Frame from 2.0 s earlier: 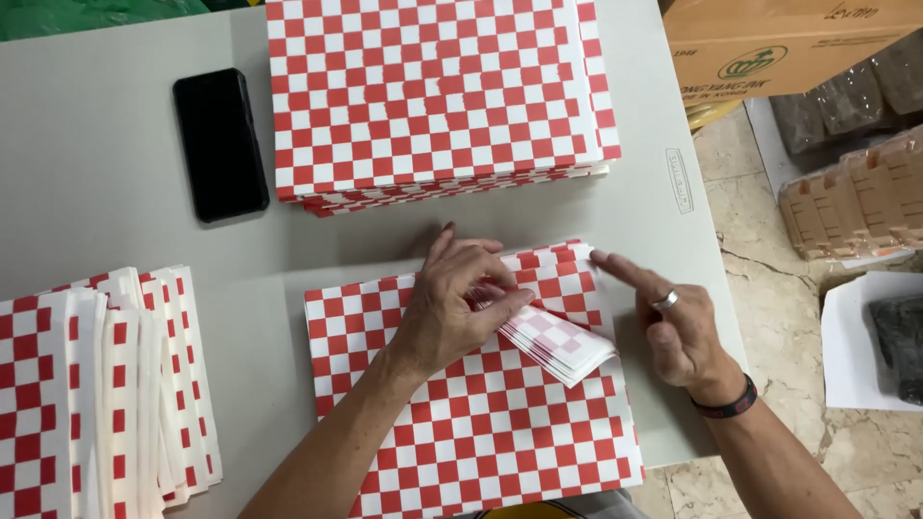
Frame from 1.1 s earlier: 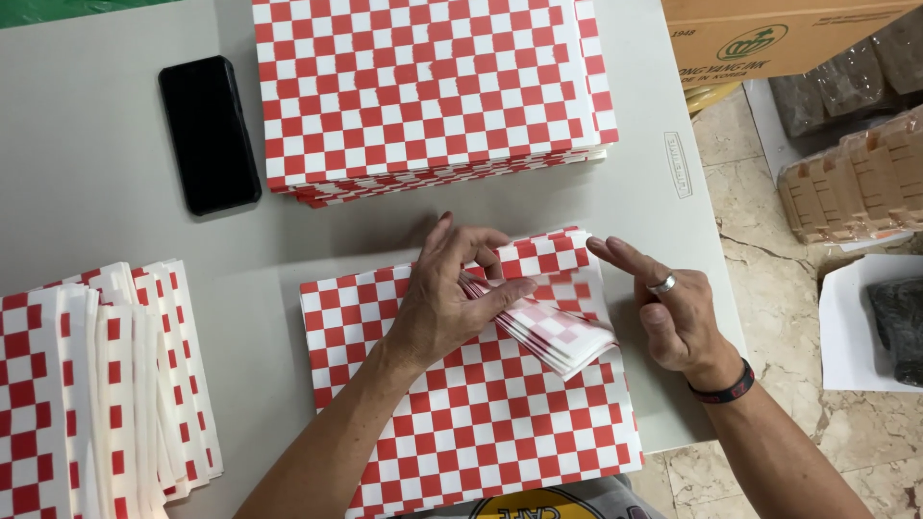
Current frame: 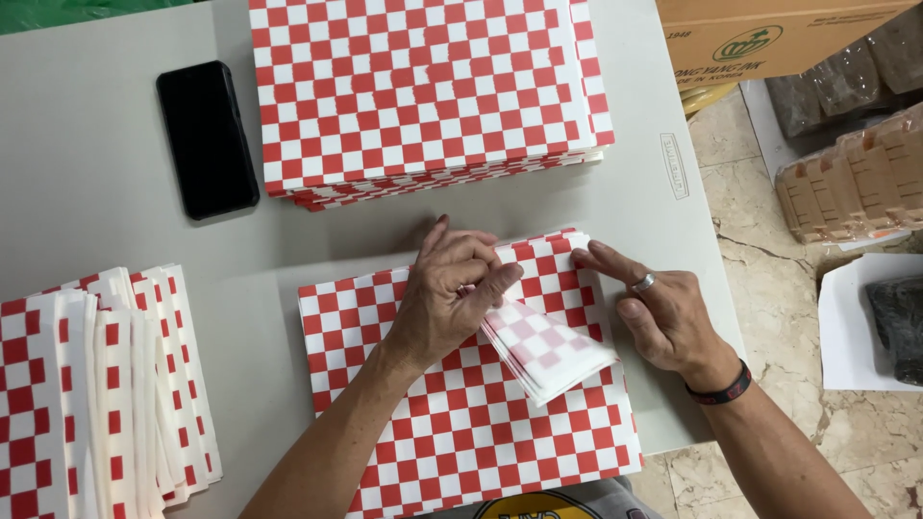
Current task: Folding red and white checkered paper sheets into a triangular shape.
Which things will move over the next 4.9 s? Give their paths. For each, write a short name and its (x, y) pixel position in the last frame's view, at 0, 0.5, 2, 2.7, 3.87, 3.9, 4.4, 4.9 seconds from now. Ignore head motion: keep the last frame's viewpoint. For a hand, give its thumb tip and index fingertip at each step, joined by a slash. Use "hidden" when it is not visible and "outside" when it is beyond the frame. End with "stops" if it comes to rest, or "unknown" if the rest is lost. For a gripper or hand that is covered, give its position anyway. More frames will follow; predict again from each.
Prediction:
left hand: (520, 276)/(494, 307) (528, 286)/(506, 282) (528, 280)/(496, 298) stops
right hand: (632, 303)/(595, 244) (641, 311)/(600, 245) (617, 323)/(572, 261) (628, 293)/(595, 242) (610, 317)/(573, 259) stops

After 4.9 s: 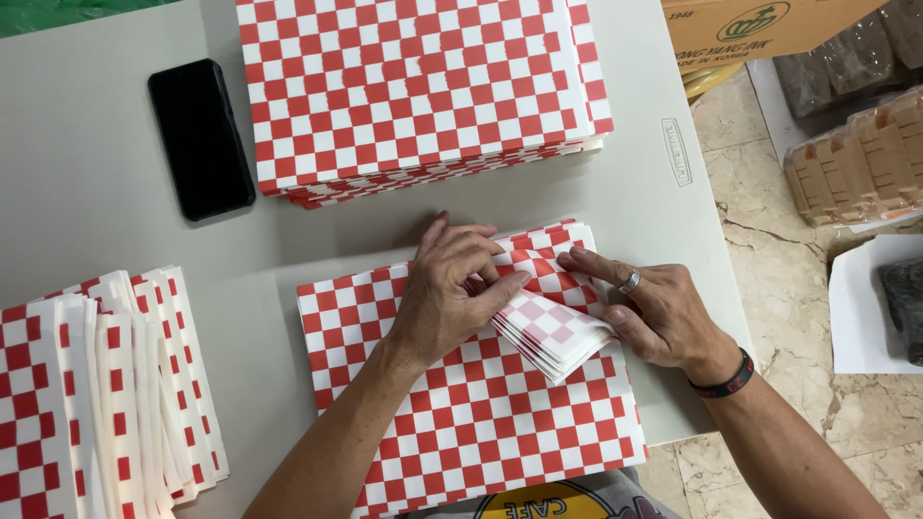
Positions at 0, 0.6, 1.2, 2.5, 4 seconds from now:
left hand: (525, 281)/(494, 294) (527, 282)/(505, 260) (525, 281)/(495, 293) (527, 279)/(512, 266) (522, 284)/(508, 271)
right hand: (613, 308)/(573, 252) (645, 289)/(604, 232) (623, 307)/(580, 247) (657, 295)/(613, 229) (631, 321)/(585, 250)

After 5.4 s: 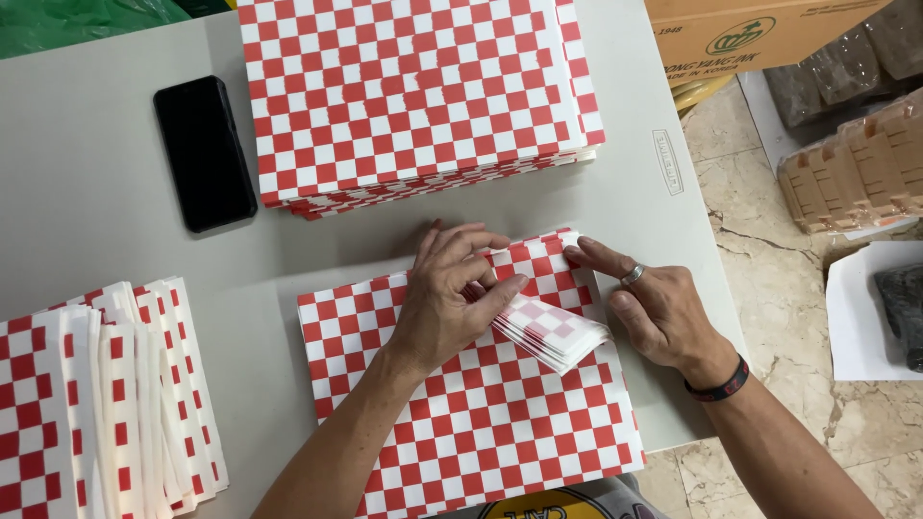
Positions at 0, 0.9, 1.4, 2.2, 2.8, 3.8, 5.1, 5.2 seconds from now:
left hand: (524, 284)/(490, 301) (525, 279)/(495, 299) (521, 283)/(500, 288) (518, 287)/(505, 260) (520, 278)/(497, 297) (519, 280)/(500, 283) (518, 283)/(493, 296) (519, 280)/(497, 293)
right hand: (620, 291)/(584, 241) (619, 300)/(584, 242) (637, 299)/(596, 238) (638, 302)/(603, 238) (614, 304)/(577, 249) (641, 308)/(603, 245) stops

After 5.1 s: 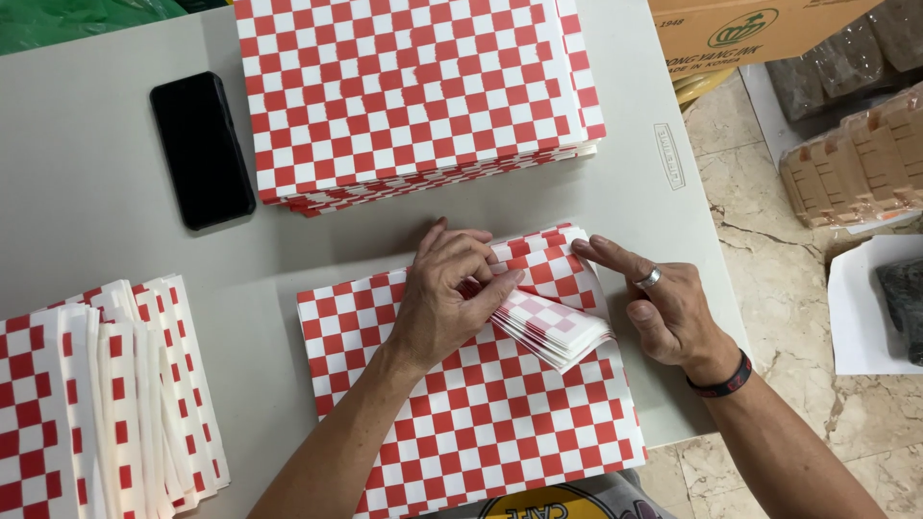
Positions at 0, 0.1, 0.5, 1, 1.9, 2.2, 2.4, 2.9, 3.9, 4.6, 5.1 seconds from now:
left hand: (518, 279)/(493, 293) (519, 277)/(497, 290) (522, 276)/(489, 297) (520, 275)/(494, 292) (524, 287)/(510, 279) (517, 283)/(512, 281) (512, 281)/(502, 289) (522, 285)/(493, 298) (526, 287)/(503, 259) (525, 282)/(500, 282) (522, 277)/(494, 292)
right hand: (641, 305)/(595, 240) (643, 301)/(601, 237) (626, 293)/(587, 240) (625, 286)/(590, 231) (639, 292)/(602, 232) (640, 295)/(601, 233) (636, 296)/(595, 237) (609, 306)/(570, 247) (635, 300)/(599, 233) (630, 305)/(593, 240) (611, 302)/(573, 246)

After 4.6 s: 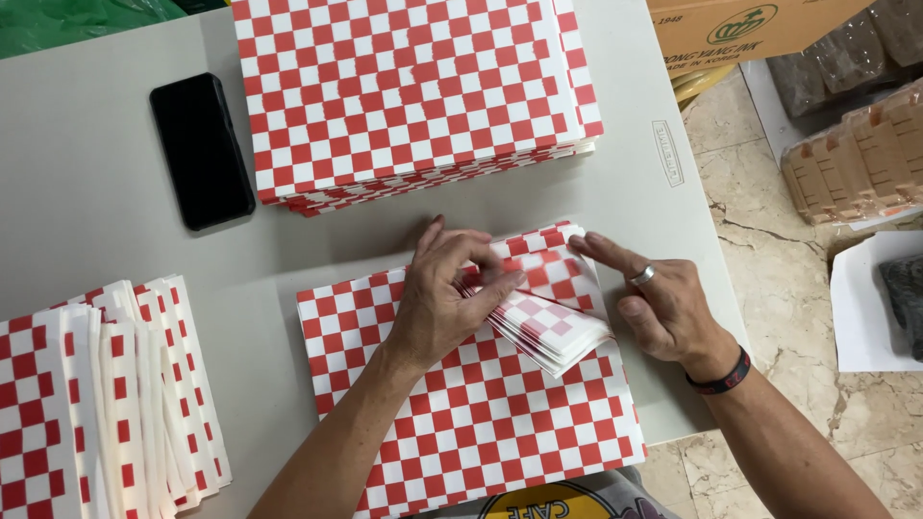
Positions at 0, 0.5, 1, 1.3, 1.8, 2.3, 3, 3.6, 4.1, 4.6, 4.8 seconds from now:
left hand: (522, 280)/(498, 280) (520, 275)/(492, 290) (518, 272)/(487, 291) (518, 273)/(490, 288) (520, 273)/(488, 291) (519, 279)/(499, 264) (521, 275)/(494, 289) (521, 270)/(494, 292) (515, 267)/(489, 293) (521, 273)/(496, 260) (519, 270)/(488, 294)
right hand: (628, 302)/(591, 238) (608, 299)/(571, 244) (618, 289)/(584, 234) (606, 303)/(570, 245) (623, 288)/(588, 232) (636, 301)/(595, 236) (616, 306)/(575, 246) (619, 295)/(582, 237) (625, 288)/(590, 232) (635, 295)/(594, 232) (626, 291)/(590, 233)

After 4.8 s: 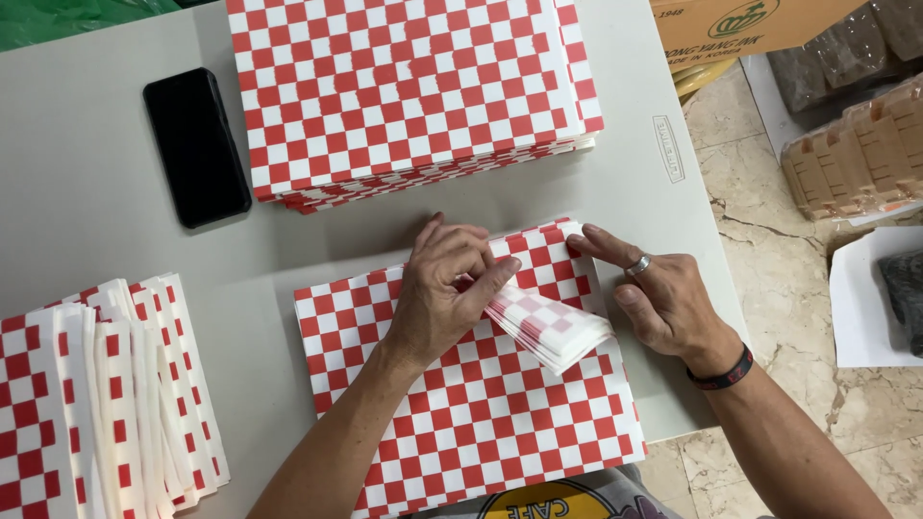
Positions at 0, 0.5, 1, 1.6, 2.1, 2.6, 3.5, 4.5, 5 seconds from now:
bunch of red and white checkered paper sheets: (544, 324) (544, 318) (543, 316) (544, 315) (545, 318) (544, 324) (542, 317) (546, 309) (546, 305)
left hand: (518, 268)/(487, 292) (521, 273)/(495, 258) (520, 269)/(490, 287) (520, 268)/(488, 287) (519, 273)/(498, 253) (523, 273)/(492, 291) (520, 269)/(490, 287) stops
right hand: (626, 289)/(590, 230) (631, 296)/(596, 230) (611, 301)/(576, 241) (619, 291)/(584, 231) (640, 290)/(602, 225) (617, 296)/(580, 238) (618, 303)/(578, 239) (626, 289)/(592, 225) (650, 311)/(610, 225)

